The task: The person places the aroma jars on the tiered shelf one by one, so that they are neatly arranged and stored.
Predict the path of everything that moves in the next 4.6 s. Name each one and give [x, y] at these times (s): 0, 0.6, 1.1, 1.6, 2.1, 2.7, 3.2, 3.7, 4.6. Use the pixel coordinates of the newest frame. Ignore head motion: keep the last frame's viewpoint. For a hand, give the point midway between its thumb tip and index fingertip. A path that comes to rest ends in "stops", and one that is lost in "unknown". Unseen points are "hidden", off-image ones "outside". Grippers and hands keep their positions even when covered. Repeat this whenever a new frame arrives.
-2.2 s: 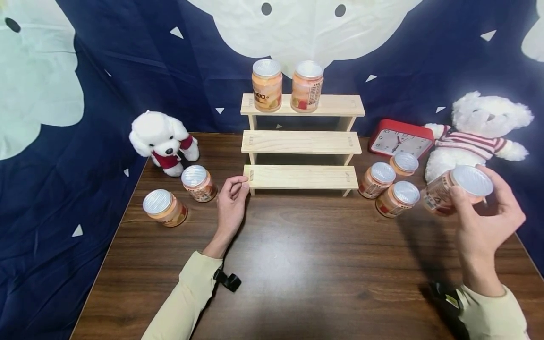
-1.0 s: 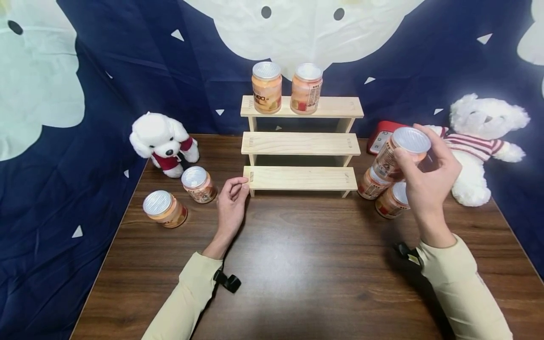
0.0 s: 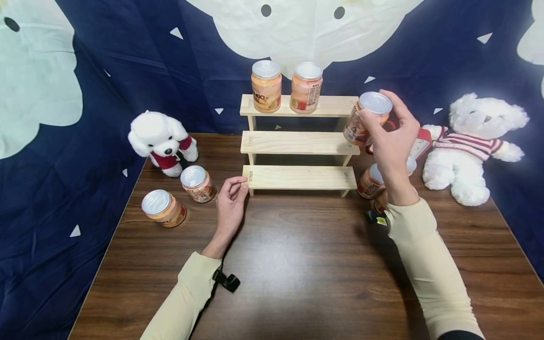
orange aroma jar with silver lid: [366, 119] [358, 105] [354, 103] [354, 97] [350, 90] stops
right hand: [365, 98] [356, 85] [351, 83] [350, 78] [347, 72] [346, 70] [346, 72] [359, 76] [375, 102]

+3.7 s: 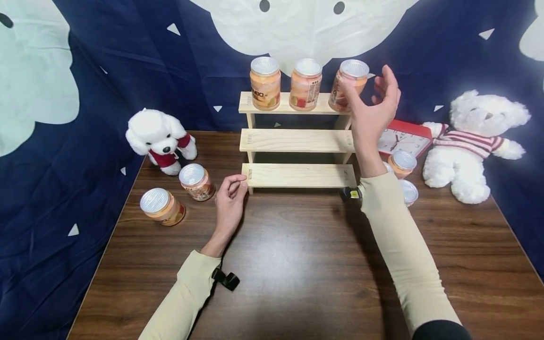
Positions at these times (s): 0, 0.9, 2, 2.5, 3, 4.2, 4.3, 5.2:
orange aroma jar with silver lid: [409, 193] [409, 193] [409, 193] [409, 193] [409, 193] [396, 200] stops
right hand: [359, 73] [376, 100] [407, 143] [419, 160] [420, 176] [397, 191] stops

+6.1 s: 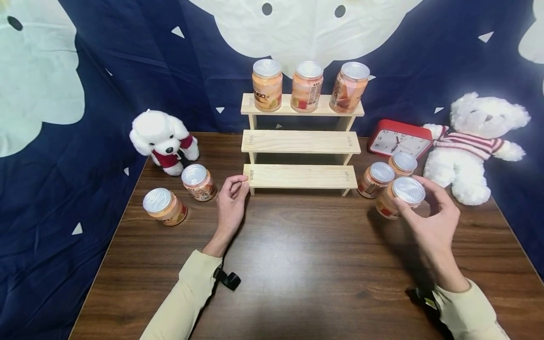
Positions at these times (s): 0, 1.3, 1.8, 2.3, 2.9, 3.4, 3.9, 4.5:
orange aroma jar with silver lid: [400, 197] [345, 174] [323, 161] [302, 147] [283, 140] [275, 135] [270, 129] [268, 127]
right hand: [399, 189] [340, 163] [317, 148] [294, 133] [273, 126] [266, 121] [262, 118] [259, 117]

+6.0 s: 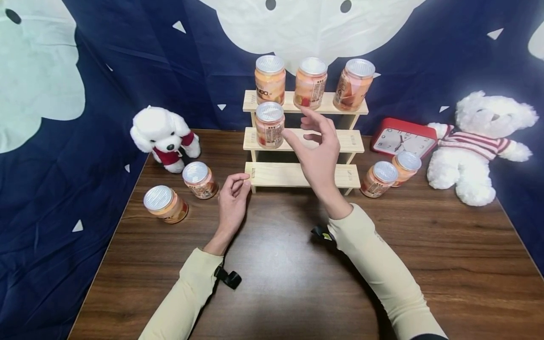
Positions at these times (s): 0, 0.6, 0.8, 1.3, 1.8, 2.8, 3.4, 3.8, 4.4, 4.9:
right hand: [286, 117] [310, 124] [321, 129] [344, 137] [364, 151] [388, 167] [381, 172] stops

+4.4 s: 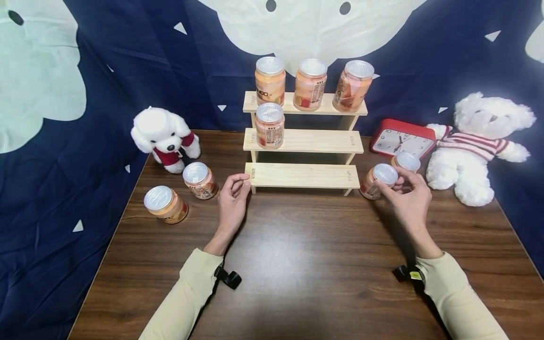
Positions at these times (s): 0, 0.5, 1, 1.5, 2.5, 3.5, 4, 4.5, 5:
orange aroma jar with silver lid: [378, 181] [379, 181] [380, 182] [385, 179] [359, 165] [325, 143] [317, 139] [313, 133] [309, 129]
right hand: [380, 175] [383, 174] [381, 175] [387, 169] [358, 153] [322, 129] [313, 125] [308, 120] [305, 116]

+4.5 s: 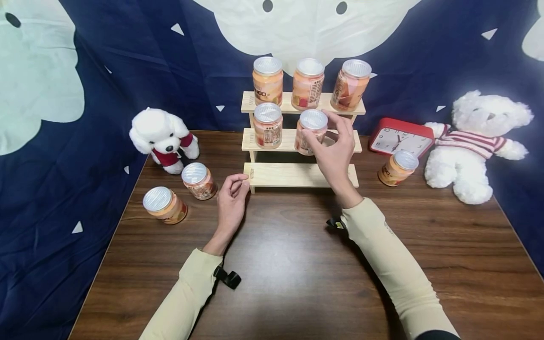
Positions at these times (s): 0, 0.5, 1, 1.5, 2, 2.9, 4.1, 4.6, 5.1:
right hand: [306, 119] [303, 116] [300, 113] [301, 113] [307, 113] [343, 123] [388, 150] [401, 152] [408, 156]

